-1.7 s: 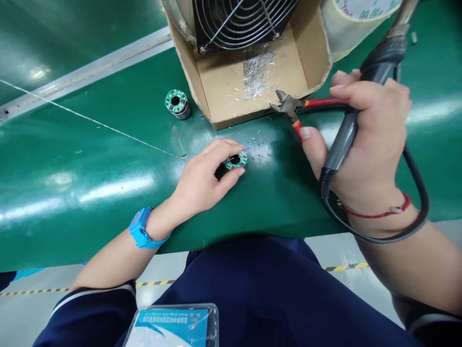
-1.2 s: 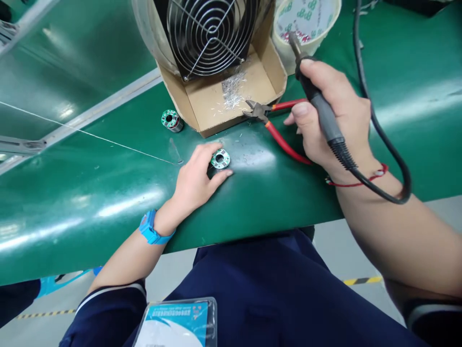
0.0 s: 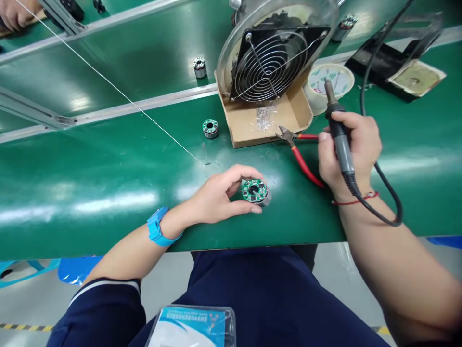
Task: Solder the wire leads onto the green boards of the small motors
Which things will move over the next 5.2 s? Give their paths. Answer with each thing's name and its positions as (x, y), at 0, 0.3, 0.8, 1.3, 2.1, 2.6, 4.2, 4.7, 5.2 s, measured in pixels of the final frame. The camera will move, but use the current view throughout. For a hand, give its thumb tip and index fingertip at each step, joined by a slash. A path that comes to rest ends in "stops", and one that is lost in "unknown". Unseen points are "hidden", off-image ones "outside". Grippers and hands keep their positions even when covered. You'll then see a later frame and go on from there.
soldering iron: (339, 137) (348, 152) (346, 163) (284, 176) (276, 182) (305, 169) (331, 139) (329, 134) (327, 130)
small motor with green board: (255, 191) (252, 187) (252, 177) (250, 165) (250, 164) (254, 160) (153, 47) (108, 28) (108, 28)
small motor with green board: (200, 68) (200, 68) (200, 68) (200, 68) (200, 68) (200, 68) (200, 68) (48, 61) (169, 39)
small motor with green board: hidden hidden hidden hidden hidden hidden (212, 58) (212, 58) (192, 60)
left hand: (262, 214)/(262, 181) (260, 210)/(261, 179) (258, 203)/(260, 172) (258, 194)/(255, 165) (247, 183)/(253, 166) (250, 184)/(254, 159) (179, 86)/(173, 75) (102, 85)/(91, 81) (195, 77)/(188, 70)
right hand: (319, 139)/(329, 116) (317, 151)/(334, 125) (296, 169)/(313, 140) (262, 182)/(255, 158) (255, 181)/(255, 161) (266, 179)/(278, 144) (303, 129)/(311, 108) unknown

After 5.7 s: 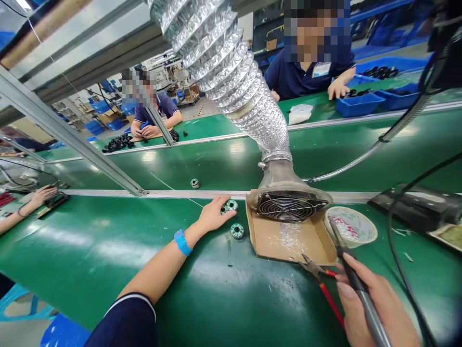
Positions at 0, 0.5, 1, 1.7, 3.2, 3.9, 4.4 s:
soldering iron: (359, 289) (359, 288) (356, 295) (354, 296) outside outside outside
small motor with green board: (195, 183) (196, 185) (241, 283) (250, 295) (197, 200) stops
small motor with green board: (224, 209) (220, 218) (220, 218) (220, 218) (271, 313) outside outside
left hand: (229, 206)/(227, 194) (207, 186)/(204, 181) (270, 300)/(264, 262) (282, 341)/(275, 285) outside/(282, 303) outside/(293, 343) outside/(294, 338)
right hand: (333, 280)/(338, 257) (335, 274)/(338, 251) (329, 280)/(335, 256) (327, 282)/(332, 257) (310, 325)/(309, 286) (291, 332)/(283, 295) (292, 333)/(285, 296)

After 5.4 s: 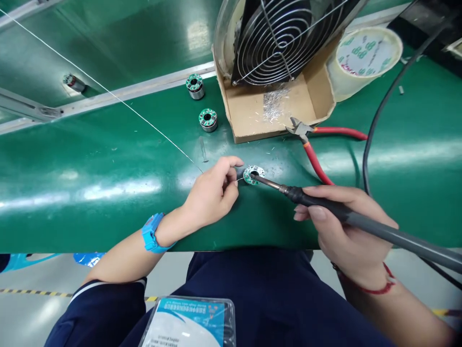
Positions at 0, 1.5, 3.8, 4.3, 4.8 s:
soldering iron: (346, 215) (382, 129) (373, 118) (385, 119) (385, 125)
small motor with green board: (253, 175) (253, 178) outside stops
thin solder wire: (126, 105) outside stops
left hand: (230, 184)/(242, 168) (247, 186)/(253, 158) (211, 41)/(206, 38) unknown
right hand: (303, 207)/(306, 192) (349, 131)/(360, 96) (358, 105)/(354, 96) (361, 108)/(380, 83) (367, 104)/(379, 82)

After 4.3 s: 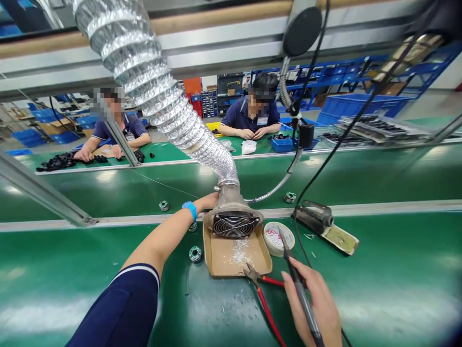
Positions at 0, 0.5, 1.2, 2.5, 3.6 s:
soldering iron: (299, 287) (299, 293) outside (256, 339) outside
small motor with green board: hidden hidden (225, 325) (231, 334) (232, 316)
thin solder wire: (166, 185) (166, 185) (166, 185) (166, 185) (166, 231)
right hand: (284, 274)/(288, 261) (284, 274)/(286, 261) (250, 331)/(250, 294) (226, 342)/(236, 297) outside/(269, 341)

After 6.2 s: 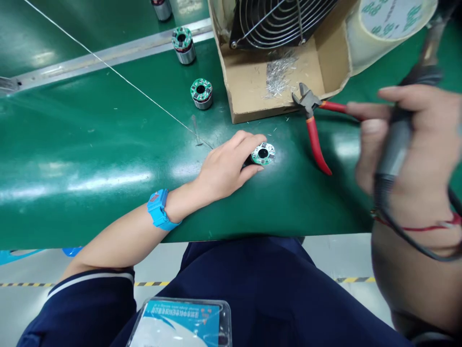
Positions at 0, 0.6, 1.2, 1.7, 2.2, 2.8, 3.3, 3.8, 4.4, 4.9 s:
soldering iron: hidden (352, 154) (370, 105) (407, 115) (396, 117) (422, 156) (376, 173) (372, 178) (319, 166) (384, 176)
red-handled wire cutters: (313, 107) (297, 164) (319, 103) (321, 108) stops
small motor with green board: (263, 154) (259, 159) (225, 83) outside outside stops
small motor with green board: (162, 8) (162, 8) (162, 8) (162, 8) outside (227, 155) (283, 187) (282, 192) (269, 170) (270, 177)
left hand: (256, 166)/(267, 143) (264, 173)/(262, 149) (236, 113)/(219, 82) (173, 5)/outside (102, 30)/(87, 19) (236, 172)/(234, 146) (308, 222)/(287, 177) (307, 229)/(283, 185) (279, 186)/(269, 164) (296, 207)/(287, 167)

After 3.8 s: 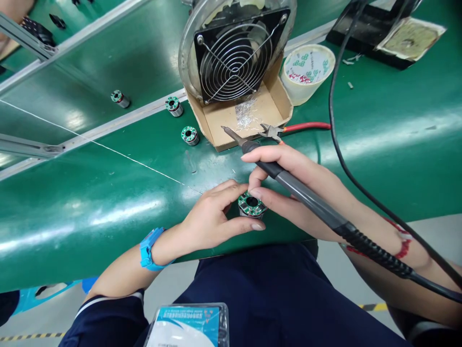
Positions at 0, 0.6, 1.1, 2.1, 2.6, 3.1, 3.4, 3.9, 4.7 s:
soldering iron: (296, 188) (272, 182) (299, 186) (267, 190) (257, 183) (290, 177) (317, 179) (314, 165) (303, 162)
small motor with green board: (251, 204) (243, 188) (245, 193) (227, 179) (236, 175) (240, 174) stops
thin solder wire: (108, 147) (108, 147) (108, 147) (108, 147) (108, 147) (86, 138) (115, 144) (128, 147) (135, 145)
left hand: (272, 231)/(258, 198) (256, 200)/(248, 182) (261, 215)/(257, 184) (228, 181)/(232, 177) (217, 198)/(211, 156) (224, 182)/(225, 188) (221, 186)/(226, 188) (226, 182)/(230, 186) (235, 181)/(241, 166)
right hand: (254, 189)/(242, 162) (242, 198)/(246, 157) (259, 187)/(262, 151) (234, 189)/(237, 163) (237, 181)/(229, 166) (260, 174)/(261, 149) (298, 177)/(289, 168) (294, 165)/(284, 161) (291, 155)/(282, 155)

